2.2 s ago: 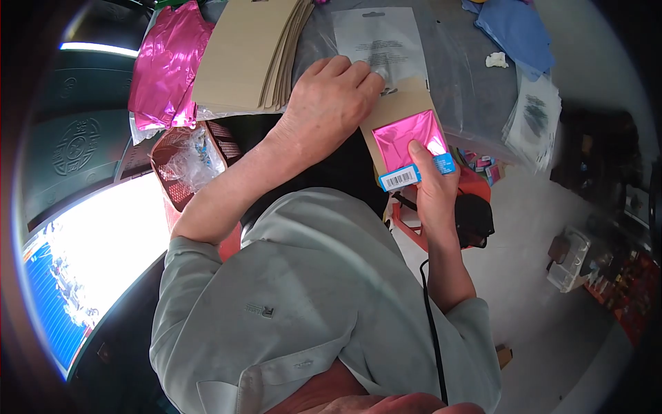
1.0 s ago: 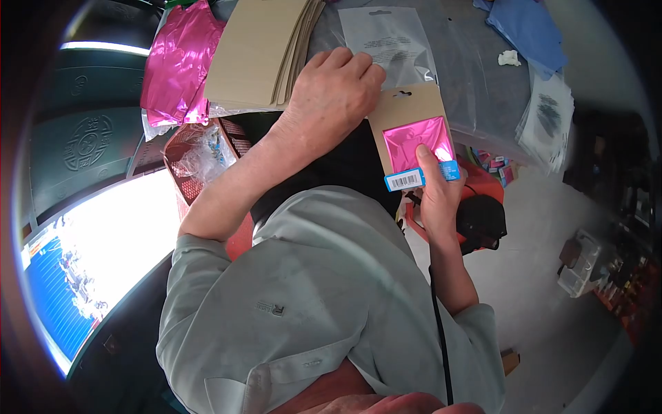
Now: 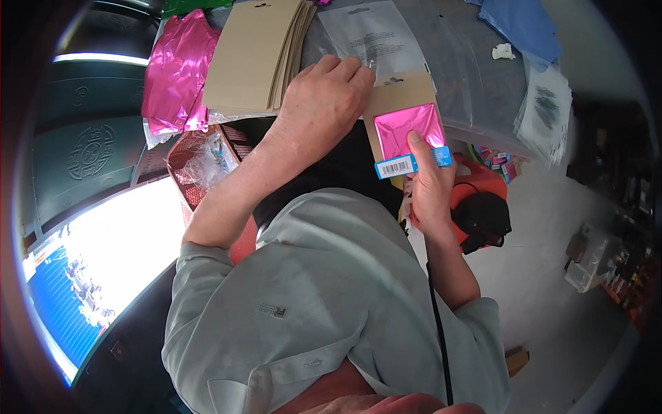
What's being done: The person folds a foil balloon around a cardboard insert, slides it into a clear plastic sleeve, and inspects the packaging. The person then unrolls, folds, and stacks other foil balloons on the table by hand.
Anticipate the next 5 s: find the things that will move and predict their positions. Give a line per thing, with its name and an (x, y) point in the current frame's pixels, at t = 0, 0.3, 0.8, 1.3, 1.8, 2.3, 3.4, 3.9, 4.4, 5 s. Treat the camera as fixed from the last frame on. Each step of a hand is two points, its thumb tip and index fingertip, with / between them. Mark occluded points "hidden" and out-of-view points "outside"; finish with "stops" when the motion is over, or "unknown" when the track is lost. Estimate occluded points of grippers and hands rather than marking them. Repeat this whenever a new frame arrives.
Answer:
cardboard insert with folded pink foil balloon and blue barcode label: (405, 124) (407, 124) (402, 117) (400, 109) (401, 109) (400, 109) (400, 102) (398, 103) (400, 97) (409, 93)
clear plastic sleeve with printed warning text: (374, 47) (371, 44) (370, 44) (371, 43) (373, 44) (374, 46) (376, 41) (373, 45) (382, 45) (392, 45)
left hand: (355, 96)/(356, 87) (354, 93)/(357, 83) (368, 83)/(365, 77) (370, 93)/(371, 87) (369, 93)/(369, 89) (378, 89)/(377, 83) (382, 87)/(380, 83) (383, 86)/(381, 82) (387, 89)/(386, 82) (373, 96)/(369, 87)
right hand: (417, 135)/(412, 142) (418, 133)/(412, 144) (413, 127)/(411, 139) (410, 119)/(403, 122) (411, 120)/(404, 116) (408, 119)/(407, 112) (405, 117)/(411, 96) (402, 117)/(412, 95) (404, 113)/(411, 96) (416, 106)/(425, 88)

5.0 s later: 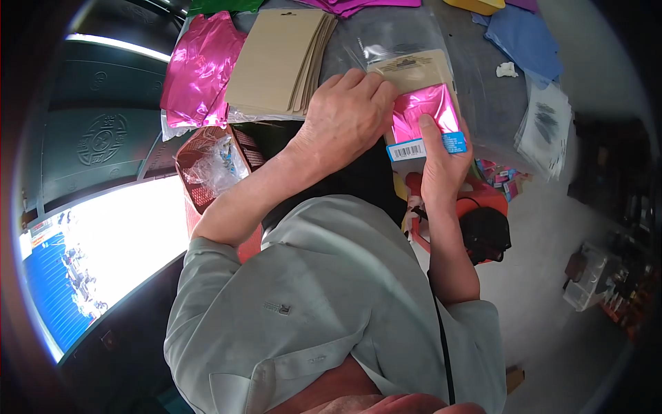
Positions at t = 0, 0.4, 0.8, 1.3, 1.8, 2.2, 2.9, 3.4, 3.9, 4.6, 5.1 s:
cardboard insert with folded pink foil balloon and blue barcode label: (419, 105) (433, 99) (435, 96) (417, 81) (410, 73) (408, 71) (408, 67) (416, 67) (410, 67) (433, 90) (431, 95)
clear plastic sleeve with printed warning text: (407, 60) (421, 56) (418, 53) (415, 42) (414, 37) (414, 37) (411, 30) (417, 31) (410, 29) (444, 54) (441, 59)
left hand: (386, 105)/(383, 97) (380, 83)/(376, 78) (385, 83)/(403, 94) (393, 118)/(397, 112) (371, 100)/(380, 101) (368, 94)/(378, 98) (367, 90)/(380, 91) (369, 94)/(386, 90) (366, 95)/(381, 92) (386, 112)/(400, 106) (386, 113)/(394, 93)
right hand: (425, 117)/(433, 101) (439, 113)/(449, 94) (445, 112)/(453, 95) (447, 102)/(442, 88) (432, 99)/(419, 97) (429, 101)/(416, 106) (452, 103)/(421, 95) (463, 109)/(439, 86) (445, 116)/(440, 103) (421, 124)/(441, 92) (409, 122)/(434, 91)

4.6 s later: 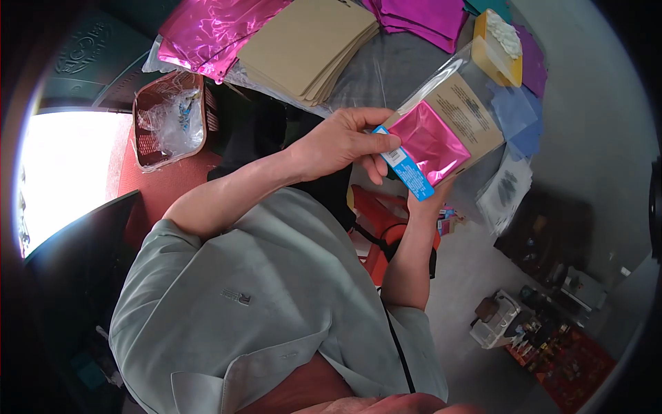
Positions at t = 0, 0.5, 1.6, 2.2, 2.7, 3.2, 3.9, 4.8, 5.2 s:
cardboard insert with folded pink foil balloon and blue barcode label: (440, 136) (436, 139) (434, 100) (445, 91) (450, 93) (451, 87) (450, 72) (445, 81) (446, 81)
clear plastic sleeve with printed warning text: (463, 112) (459, 114) (443, 88) (450, 84) (451, 90) (453, 84) (452, 70) (446, 79) (447, 79)
left hand: (400, 141)/(409, 138) (400, 142)/(407, 125) (388, 111)/(388, 114) (390, 101)/(395, 105) (388, 96)/(396, 105) (394, 95)/(400, 104) (391, 93)/(397, 100) (396, 97)/(397, 106) (399, 97)/(400, 103)
right hand: (411, 157)/(438, 136) (402, 152)/(434, 133) (427, 163)/(421, 150) (437, 144)/(428, 134) (445, 146)/(433, 141) (447, 145)/(440, 135) (447, 136)/(429, 137) (448, 127)/(437, 131) (439, 130)/(426, 127)

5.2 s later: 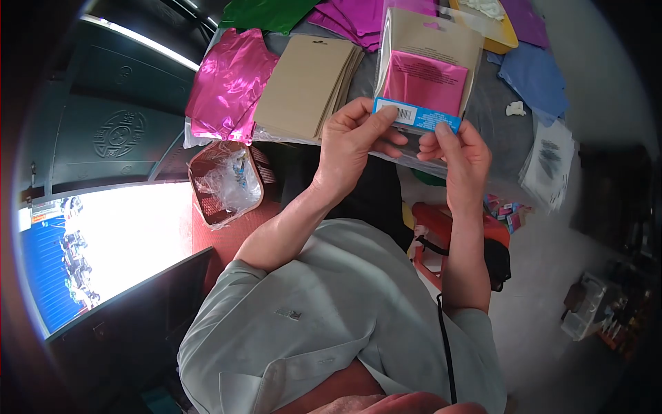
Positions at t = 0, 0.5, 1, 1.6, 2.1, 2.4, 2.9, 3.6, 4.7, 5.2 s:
cardboard insert with folded pink foil balloon and blue barcode label: (427, 75) (429, 66) (419, 67) (432, 108) (439, 122) (434, 118) (437, 123) (437, 112) (431, 87) (423, 92)
clear plastic sleeve with printed warning text: (427, 72) (429, 64) (419, 66) (432, 108) (439, 122) (434, 118) (437, 123) (437, 112) (431, 90) (423, 95)
left hand: (389, 109)/(396, 113) (386, 109)/(391, 111) (384, 110)/(388, 112) (384, 135)/(386, 136) (387, 143)/(388, 145) (383, 138)/(388, 138) (387, 143)/(386, 147) (384, 135)/(386, 137) (392, 116)/(393, 123) (405, 149)/(394, 156)
right hand: (442, 125)/(430, 127) (438, 121)/(428, 127) (430, 132)/(419, 135) (490, 89)/(484, 86) (478, 81)/(479, 76) (473, 80)/(479, 81) (476, 81)/(478, 85) (495, 85)/(484, 94) (448, 104)/(438, 90) (444, 98)/(454, 78)

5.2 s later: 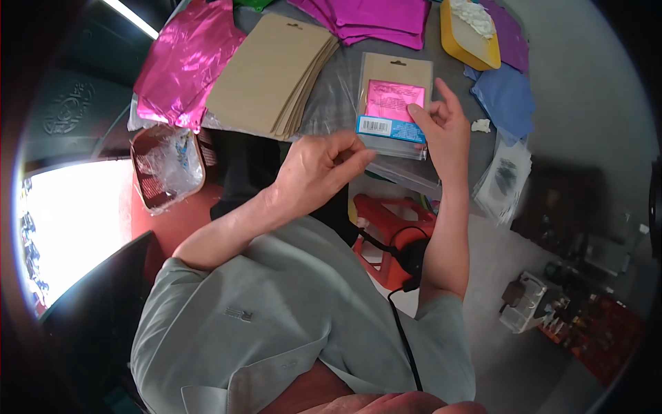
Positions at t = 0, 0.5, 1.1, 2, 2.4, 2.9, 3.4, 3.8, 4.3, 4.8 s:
left hand: (368, 157)/(354, 161) (370, 172)/(360, 163) (372, 160)/(377, 129) (379, 147)/(378, 129) (380, 145)/(379, 132) (388, 144)/(387, 136) (386, 140)/(386, 125) (373, 110)/(389, 83) (380, 126)/(389, 94) (381, 130)/(391, 106)
right hand: (415, 107)/(428, 86) (416, 118)/(435, 94) (476, 41)/(479, 31) (448, 126)/(448, 124) (426, 168)/(429, 164) (415, 159)/(419, 155) (411, 156)/(415, 152) (409, 156)/(414, 145) (416, 152)/(418, 145) (417, 146)/(421, 140)

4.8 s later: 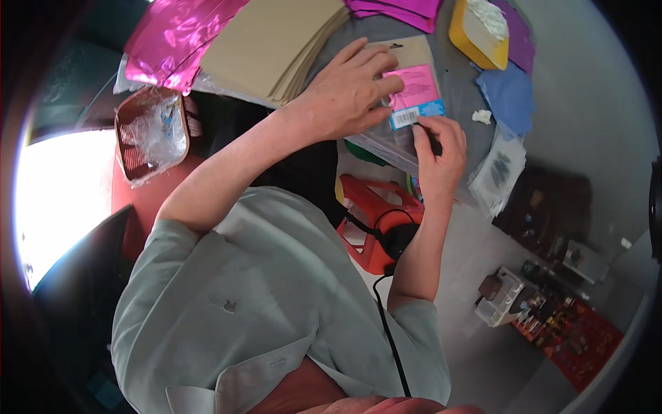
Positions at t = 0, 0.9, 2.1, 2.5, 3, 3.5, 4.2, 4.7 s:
cardboard insert with folded pink foil balloon and blue barcode label: (409, 82) (422, 90) (422, 86) (414, 81) (408, 77) (405, 91) (434, 93) (427, 102)
clear plastic sleeve with printed warning text: (409, 85) (422, 94) (422, 89) (415, 84) (409, 81) (405, 94) (431, 95) (424, 104)
left hand: (384, 106)/(398, 83) (396, 114)/(412, 102) (399, 88)/(399, 80) (376, 97)/(391, 85) (372, 120)/(396, 97) (368, 126)/(383, 102) (370, 115)/(373, 95) (361, 92)/(371, 95)
right hand: (419, 127)/(425, 122) (413, 133)/(421, 124) (407, 134)/(422, 125) (405, 131)/(417, 118) (409, 127)/(413, 113) (424, 117)/(445, 100) (430, 113)/(423, 107) (415, 122)/(411, 111)

